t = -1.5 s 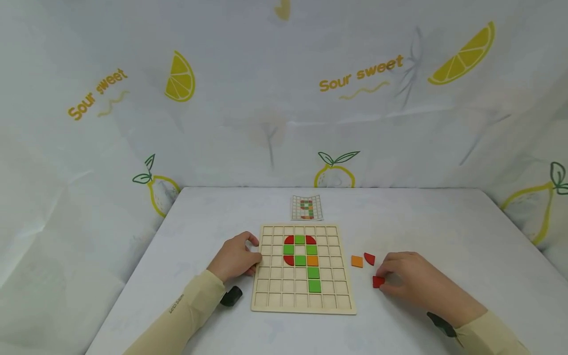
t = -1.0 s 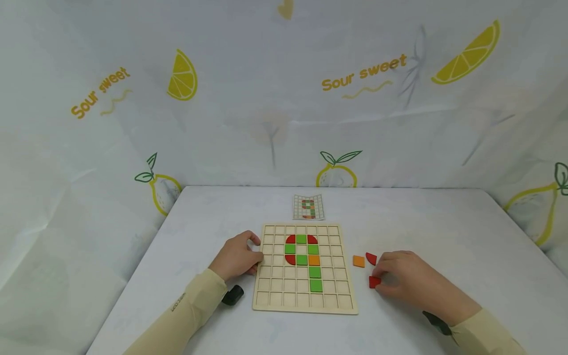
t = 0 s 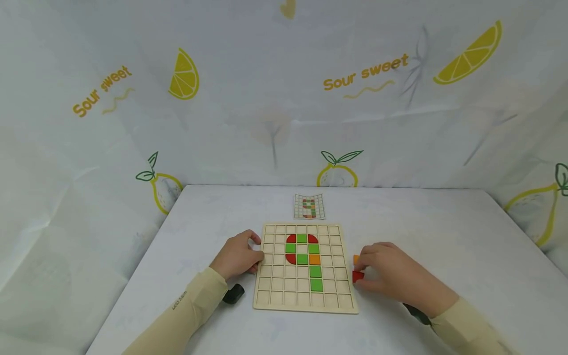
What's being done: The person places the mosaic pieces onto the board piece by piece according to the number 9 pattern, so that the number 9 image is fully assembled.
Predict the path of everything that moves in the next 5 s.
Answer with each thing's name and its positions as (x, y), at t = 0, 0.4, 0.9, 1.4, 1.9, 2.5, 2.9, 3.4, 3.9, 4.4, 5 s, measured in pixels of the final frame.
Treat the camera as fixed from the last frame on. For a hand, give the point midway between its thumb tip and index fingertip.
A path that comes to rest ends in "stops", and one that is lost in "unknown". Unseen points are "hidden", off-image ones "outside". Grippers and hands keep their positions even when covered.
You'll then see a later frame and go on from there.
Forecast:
red quarter-circle mosaic piece: (358, 276) (333, 281) (320, 295) (317, 297) stops
orange square mosaic piece: (357, 260) (357, 260) (357, 260) (357, 260) (357, 260) (357, 260) (357, 260) (359, 260) (358, 260) (356, 259) (328, 263)
right hand: (364, 284) (339, 289) (327, 300) (326, 302) (325, 302) (345, 278) (372, 264) (372, 266) (371, 265) (367, 263) (339, 268)

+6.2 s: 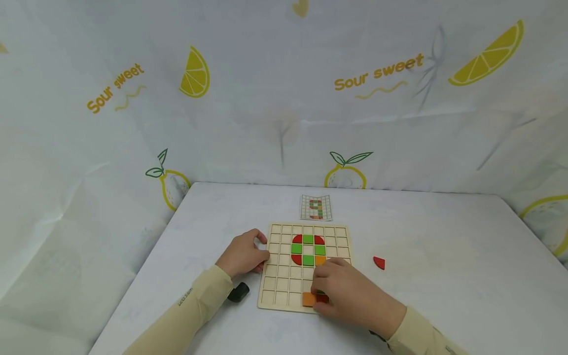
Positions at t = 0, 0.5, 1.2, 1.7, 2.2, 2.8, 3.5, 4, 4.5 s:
red quarter-circle mosaic piece: (379, 262) (379, 262) (379, 262) (379, 262) (380, 263) (380, 262) (379, 262) (354, 259) (322, 265)
right hand: (322, 305) (323, 305) (357, 284) (393, 271) (391, 270) (392, 269) (391, 269) (365, 266) (332, 273)

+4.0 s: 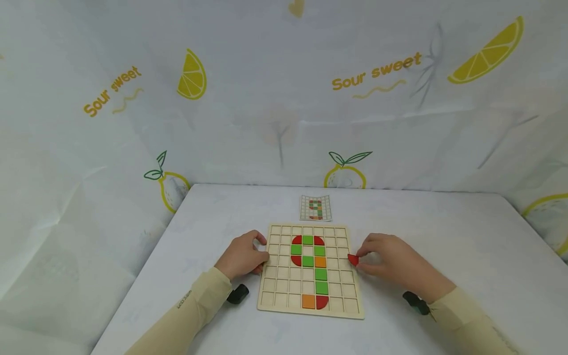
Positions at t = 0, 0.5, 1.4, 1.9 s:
red quarter-circle mosaic piece: (353, 259) (320, 266) (295, 299) (295, 299)
right hand: (365, 267) (331, 275) (307, 302) (307, 304)

